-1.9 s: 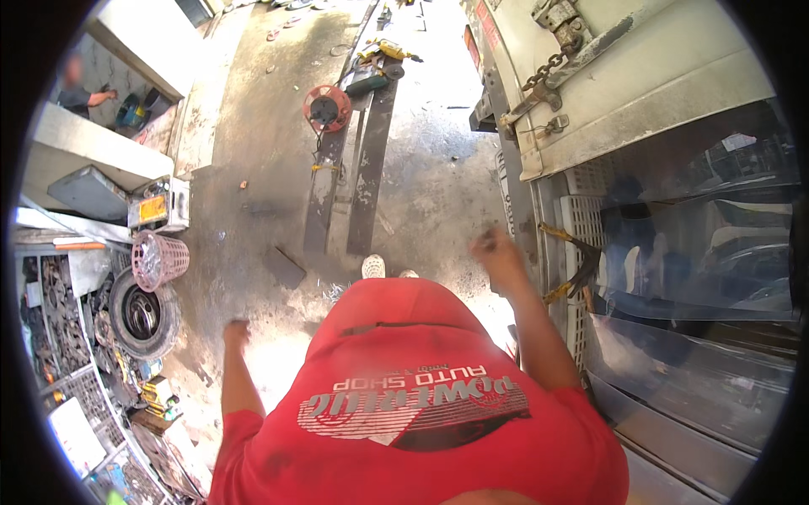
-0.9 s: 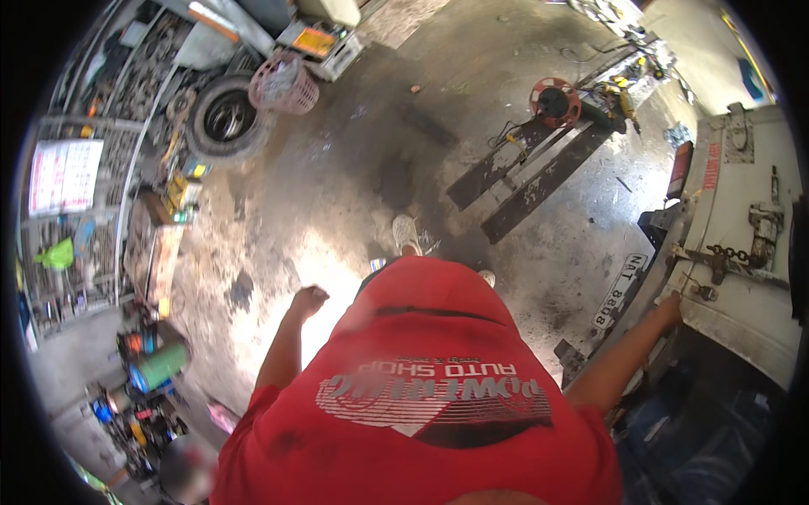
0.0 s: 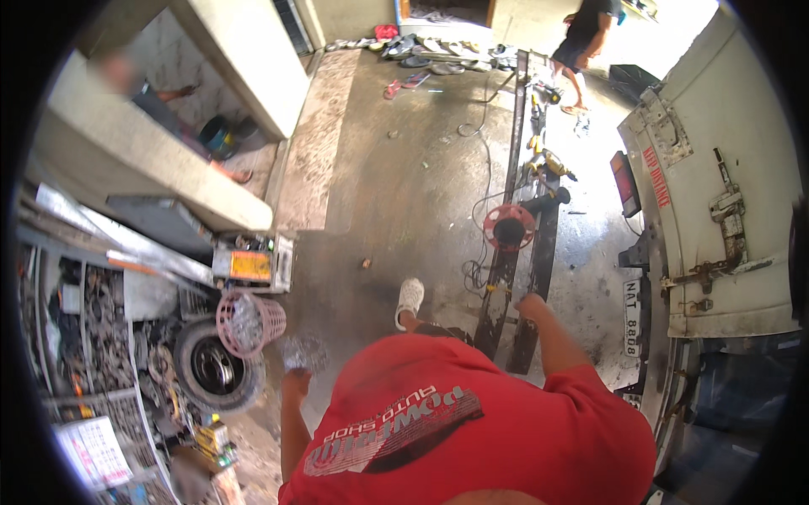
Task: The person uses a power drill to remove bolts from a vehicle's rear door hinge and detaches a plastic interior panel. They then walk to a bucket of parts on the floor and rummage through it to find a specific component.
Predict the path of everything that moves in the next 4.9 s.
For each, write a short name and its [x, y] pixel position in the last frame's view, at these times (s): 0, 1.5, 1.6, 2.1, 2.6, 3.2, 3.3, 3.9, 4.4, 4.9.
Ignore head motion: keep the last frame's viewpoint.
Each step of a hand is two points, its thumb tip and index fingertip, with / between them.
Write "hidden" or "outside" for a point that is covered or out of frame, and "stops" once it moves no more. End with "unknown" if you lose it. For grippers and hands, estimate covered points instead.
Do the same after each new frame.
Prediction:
grey cordless impact wrench: [546, 93] [546, 93] [546, 93] [546, 93] [551, 100] [566, 52] [562, 44] [542, 59] [539, 59] [549, 49]
dark screwdriver bit adapter: hidden hidden hidden hidden hidden [566, 55] [565, 56] [543, 78] [540, 78] [541, 91]
left hand: [309, 371]/[306, 369] [419, 102]/[417, 103] [423, 92]/[421, 93] [501, 74]/[508, 80] [529, 95]/[531, 102] [558, 53]/[558, 65] [566, 48]/[562, 58] [547, 82]/[543, 80] [544, 81]/[540, 84] [543, 93]/[543, 92]
right hand: [513, 307]/[522, 303] [484, 237]/[493, 248] [504, 210]/[512, 221] [447, 191]/[446, 202] [485, 101]/[486, 112] [532, 74]/[556, 81] [539, 65]/[563, 68] [527, 58]/[551, 71] stops

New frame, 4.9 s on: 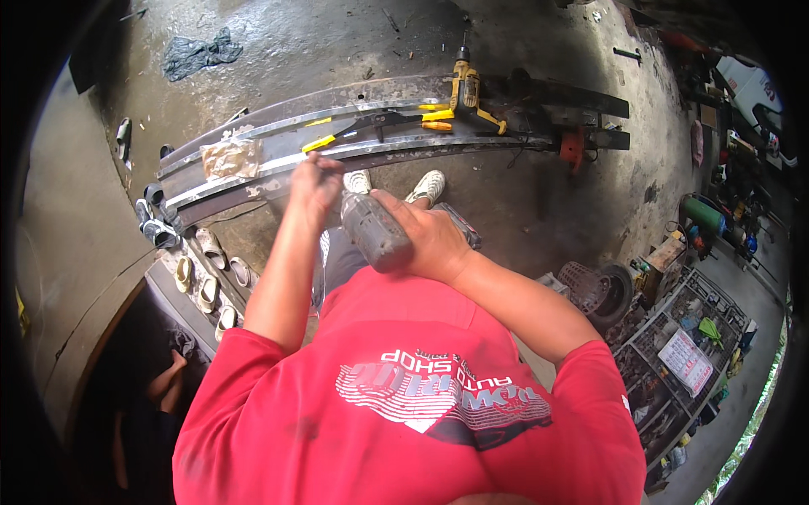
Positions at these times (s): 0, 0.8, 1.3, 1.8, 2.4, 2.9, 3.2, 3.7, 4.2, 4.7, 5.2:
grey cordless impact wrench: [378, 231] [473, 246] [504, 268] [559, 302] [656, 333] [689, 315] [701, 297] [719, 261] [741, 213] [748, 171] [755, 147]
dark screwdriver bit adapter: [326, 159] [301, 134] [301, 134] hidden hidden hidden hidden hidden hidden hidden hidden
silver socket: hidden hidden hidden [403, 170] [628, 278] [669, 283] hidden hidden hidden [743, 159] [744, 133]
left hand: [311, 151]/[315, 154] [332, 149]/[341, 131] [345, 143]/[348, 135] [405, 163]/[405, 161] [624, 287]/[630, 280] [666, 289]/[670, 286] [679, 272]/[680, 272] [702, 247]/[702, 241] [723, 205]/[723, 197] [746, 162]/[743, 152] [741, 126]/[738, 120]
right hand: [392, 249]/[377, 190] [474, 272]/[486, 232] [492, 292]/[508, 259] [529, 306]/[540, 286] [628, 331]/[640, 310] [666, 312]/[675, 299] [682, 294]/[690, 284] [706, 260]/[711, 248] [729, 213]/[732, 202] [739, 167]/[744, 157] [745, 145]/[749, 135]

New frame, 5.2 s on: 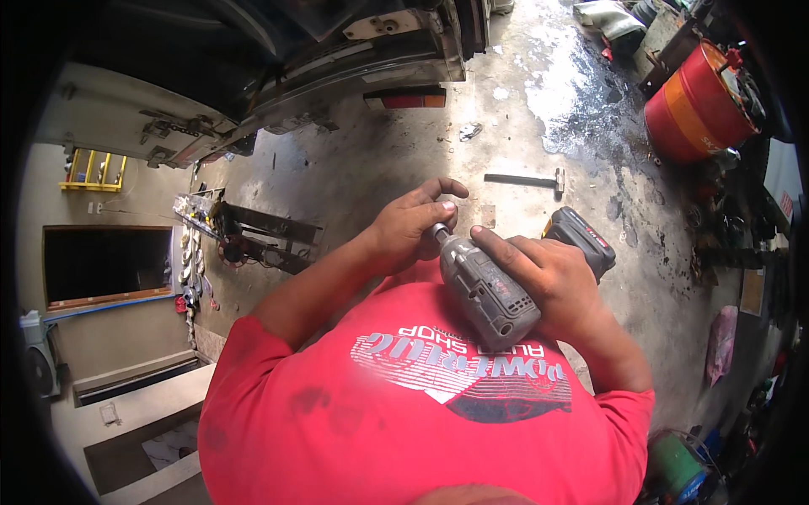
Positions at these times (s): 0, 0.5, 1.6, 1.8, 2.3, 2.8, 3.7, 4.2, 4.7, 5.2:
grey cordless impact wrench: [492, 289] [471, 213] [470, 68] [432, 57] [422, 54] [423, 49] [413, 42] [419, 48] [414, 43] [412, 43]
silver socket: [441, 232] [429, 172] [414, 58] [419, 44] [429, 15] [439, 12] stops
left hand: [451, 207]/[463, 195] [444, 159]/[456, 161] [390, 34]/[399, 34] [389, 30]/[398, 31] [432, 16]/[445, 23] [441, 18]/[449, 27] [422, 22]/[437, 26] [434, 34]/[440, 29] [425, 29]/[437, 25] [425, 26]/[437, 19]
right hand: [505, 298]/[482, 232] [501, 207]/[451, 158] [442, 80]/[450, 57] [418, 64]/[419, 41] [424, 67]/[448, 29] [435, 63]/[452, 27] [430, 55]/[448, 24] stops

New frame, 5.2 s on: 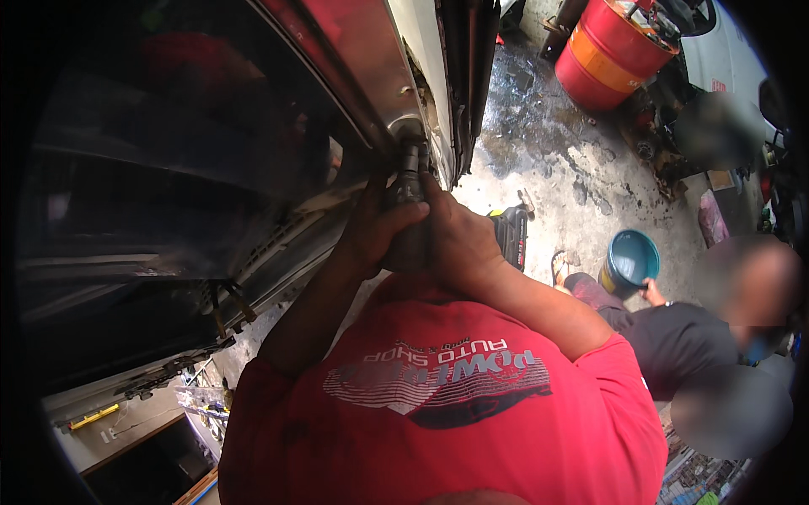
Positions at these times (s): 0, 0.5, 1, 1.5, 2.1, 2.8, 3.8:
left hand: [423, 208]/[405, 163] [426, 202]/[407, 155] [416, 191]/[404, 148] [414, 188]/[407, 140] [416, 187]/[415, 153] [415, 188]/[409, 146] [412, 185]/[412, 156]

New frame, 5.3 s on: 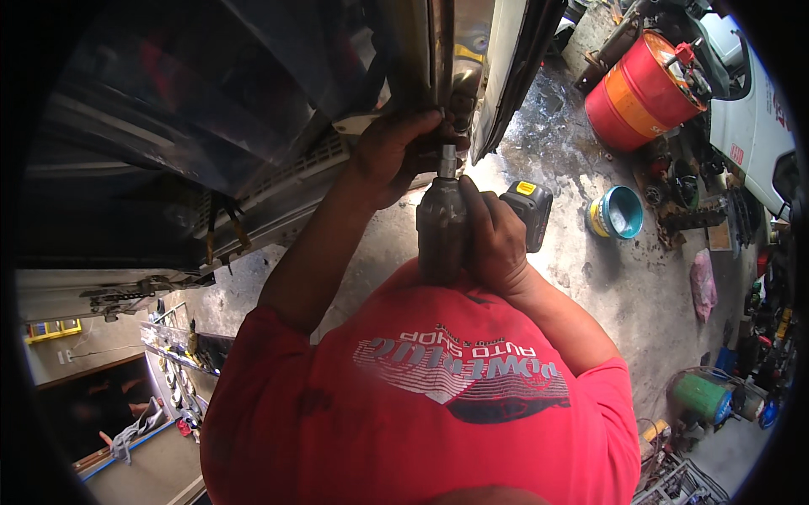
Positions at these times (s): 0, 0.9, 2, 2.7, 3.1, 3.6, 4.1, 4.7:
grey cordless impact wrench: [445, 229] [449, 228] [447, 216] [425, 191] [409, 188] [409, 183] stops
silver socket: [447, 160] [460, 166] [460, 165] [441, 151] [430, 149] stops
off-white metal door latch handle: [372, 125] [372, 125] [372, 125] [410, 144] [410, 164] [430, 179] [437, 181] [446, 185]
left hand: [429, 110]/[446, 123] [328, 129]/[324, 124] [340, 139]/[334, 124] [341, 147]/[329, 134] [329, 202]/[324, 185] [336, 233]/[342, 218] [341, 234]/[349, 215] [347, 237]/[361, 216]
right hand: [462, 224]/[466, 176] [452, 227]/[475, 185] [451, 224]/[469, 182] [435, 202]/[447, 165] [416, 198]/[438, 161] [405, 192]/[440, 161] [399, 192]/[432, 167] [394, 195]/[430, 169]

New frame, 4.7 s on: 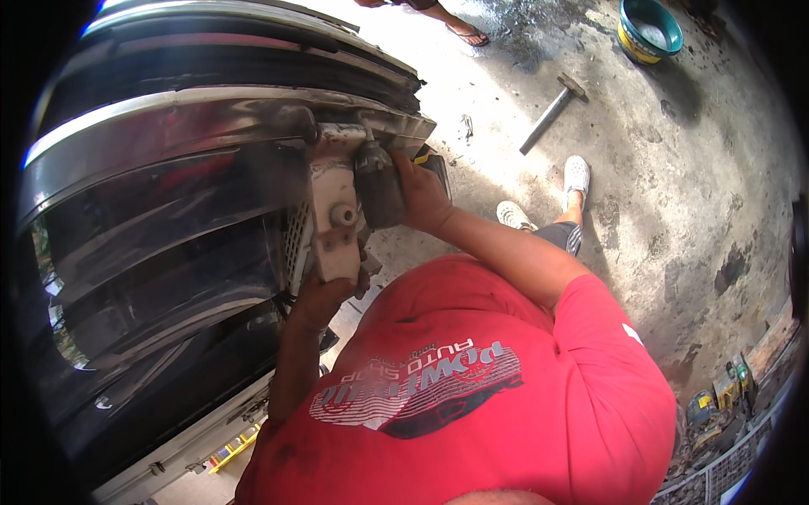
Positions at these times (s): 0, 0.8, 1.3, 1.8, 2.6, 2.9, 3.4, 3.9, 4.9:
grey cordless impact wrench: [379, 186] [395, 204] [390, 227] [364, 249] [340, 276] [348, 281] [332, 306] [328, 304] [342, 304]
silver socket: [369, 133] [380, 153] [366, 173] hidden hidden [302, 256] [280, 286] [262, 285] [297, 297]
off-white metal door latch handle: [336, 212] [343, 237] [335, 265] [319, 294] [300, 311] [302, 327] [298, 347] [280, 351] [213, 352]
metal bolt: hidden [376, 141] [359, 158] [317, 186] hidden hidden hidden hidden [283, 301]
left hand: [350, 287]/[359, 249] [363, 303]/[369, 267] [364, 323]/[367, 285] [365, 345]/[363, 307] [342, 351]/[332, 316] [340, 360]/[327, 328] [339, 368]/[323, 343] [317, 367]/[301, 343] [269, 356]/[262, 340]
right hand: [381, 201]/[391, 150] [404, 202]/[400, 167] [403, 219]/[386, 184] [370, 235]/[341, 207] [344, 275]/[305, 246] [348, 291]/[313, 249] [294, 297]/[302, 287] [289, 304]/[288, 280] [301, 277]/[307, 305]

